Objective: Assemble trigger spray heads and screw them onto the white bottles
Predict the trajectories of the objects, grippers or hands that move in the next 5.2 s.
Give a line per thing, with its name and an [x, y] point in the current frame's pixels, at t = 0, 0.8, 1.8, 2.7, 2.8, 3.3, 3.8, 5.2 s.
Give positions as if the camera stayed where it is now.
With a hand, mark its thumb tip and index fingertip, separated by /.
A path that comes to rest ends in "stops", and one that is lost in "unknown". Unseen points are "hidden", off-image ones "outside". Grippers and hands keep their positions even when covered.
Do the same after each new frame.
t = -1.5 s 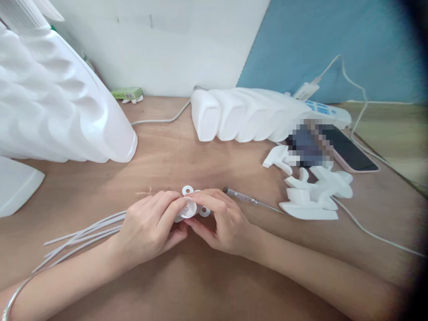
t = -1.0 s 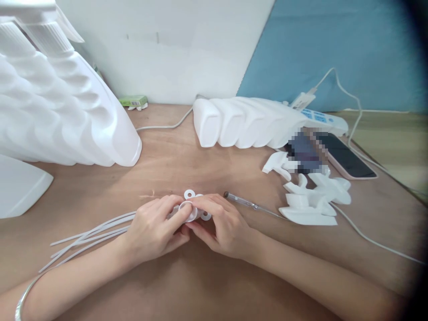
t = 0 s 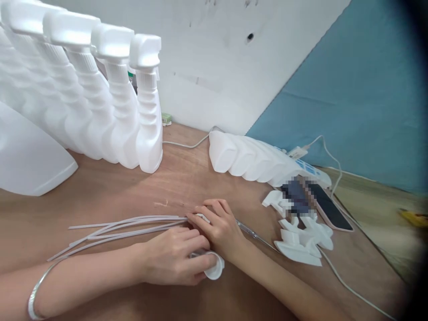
white trigger spray head: [213, 265] [210, 252] [203, 247] [203, 248] [204, 248] stops
thin white dip tube: hidden hidden [295, 209] [297, 286] [289, 293] [297, 308] [315, 229] [307, 219]
left hand: [204, 262]/[209, 263] [201, 256]/[209, 254] [198, 249]/[208, 241] [201, 251]/[205, 245] [201, 253]/[206, 246] [202, 252]/[207, 244] [198, 252]/[211, 240] [198, 251]/[212, 239]
right hand: [193, 219]/[187, 217] [233, 228]/[227, 228] [216, 235]/[214, 237] [218, 244]/[206, 251] [219, 246]/[204, 252] [220, 246]/[205, 252] [250, 187]/[246, 167] unknown

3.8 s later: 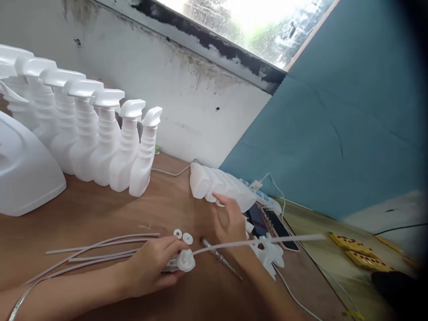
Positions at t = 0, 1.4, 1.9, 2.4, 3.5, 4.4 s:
white trigger spray head: [182, 261] [183, 262] [183, 262] [176, 260] [168, 237] [170, 242]
thin white dip tube: [257, 241] [253, 234] [247, 237] hidden hidden hidden
white plastic bottle: hidden hidden hidden [260, 228] [241, 245] [253, 250]
left hand: [177, 269]/[188, 256] [177, 268]/[189, 255] [178, 267]/[191, 255] [178, 265]/[191, 247] [180, 233]/[174, 216] [183, 241]/[177, 222]

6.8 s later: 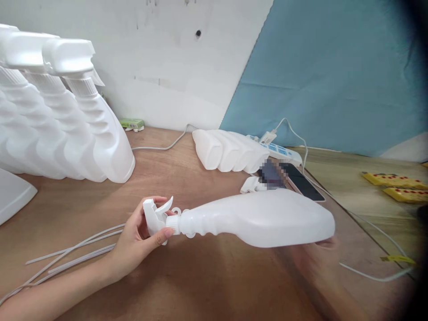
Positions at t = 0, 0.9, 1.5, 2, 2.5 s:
white trigger spray head: [156, 219] [155, 218] [157, 221] [159, 226] [159, 228]
white plastic bottle: [264, 218] [244, 209] [254, 218] [250, 223] [248, 227]
left hand: [171, 226]/[164, 203] [170, 222]/[162, 204] [173, 229]/[166, 208] [175, 237]/[167, 217] [174, 239]/[166, 222]
right hand: [292, 226]/[304, 210] [290, 222]/[290, 211] [295, 223]/[301, 226] unknown

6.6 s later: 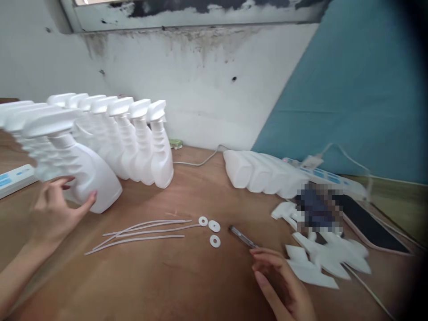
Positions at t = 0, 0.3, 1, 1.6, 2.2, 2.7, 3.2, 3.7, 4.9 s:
white plastic bottle: [90, 176] [99, 190] stops
white trigger spray head: [310, 271] [310, 271] [286, 256] [232, 274] [226, 280] [234, 277] [216, 271] [218, 265] [215, 262]
white ring gasket: [215, 241] [215, 241] [215, 254] [214, 269] [215, 276] [216, 279] [217, 282] [217, 275] [214, 272]
right hand: [261, 271]/[255, 259] [258, 261]/[247, 247] [277, 260]/[272, 240] [228, 298]/[221, 291] [215, 306]/[219, 265] [223, 294]/[225, 269] [220, 294]/[222, 285] [220, 278]/[221, 266] [214, 273]/[217, 268]

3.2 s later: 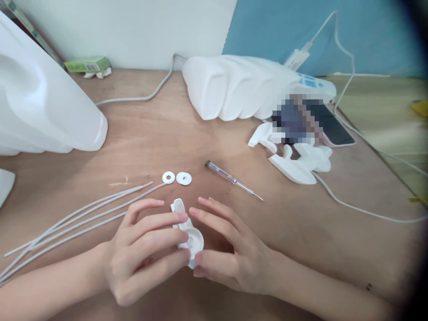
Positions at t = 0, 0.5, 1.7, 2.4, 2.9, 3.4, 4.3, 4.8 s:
white trigger spray head: [189, 238] [190, 232] [186, 232] [184, 229] [185, 242] [182, 242] [175, 203] [168, 203]
white ring gasket: [193, 241] [192, 234] [188, 233] [186, 233] hidden hidden [181, 201] [179, 200]
thin white dip tube: [94, 217] [94, 217] [94, 217] [94, 217] [94, 217] [91, 219] [280, 171] [284, 143]
right hand: [197, 264]/[197, 257] [195, 243]/[194, 233] [186, 244]/[189, 237] [188, 249]/[189, 220] [214, 222]/[198, 212] [166, 184]/[162, 181] [192, 190]/[189, 192] [182, 197]/[176, 199]

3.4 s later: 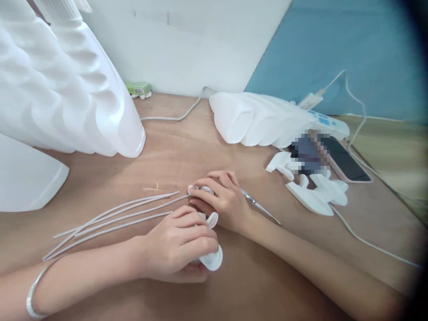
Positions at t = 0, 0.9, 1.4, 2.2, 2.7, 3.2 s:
white trigger spray head: [211, 250] [206, 213] [200, 211] [192, 214] [191, 216] [194, 204]
white ring gasket: hidden [206, 213] [203, 211] hidden hidden [199, 202]
thin white dip tube: [127, 217] [307, 198] [309, 176] [311, 199] [314, 236] [319, 117]
left hand: [207, 253]/[216, 252] [207, 222]/[213, 205] [201, 215]/[209, 201] [203, 219]/[201, 209] [198, 222]/[199, 211] [206, 215]/[201, 200]
right hand: [194, 195]/[191, 191] [225, 203]/[225, 205] [215, 208]/[211, 209] [209, 211]/[204, 214] [207, 215]/[203, 221] [221, 205]/[217, 186]

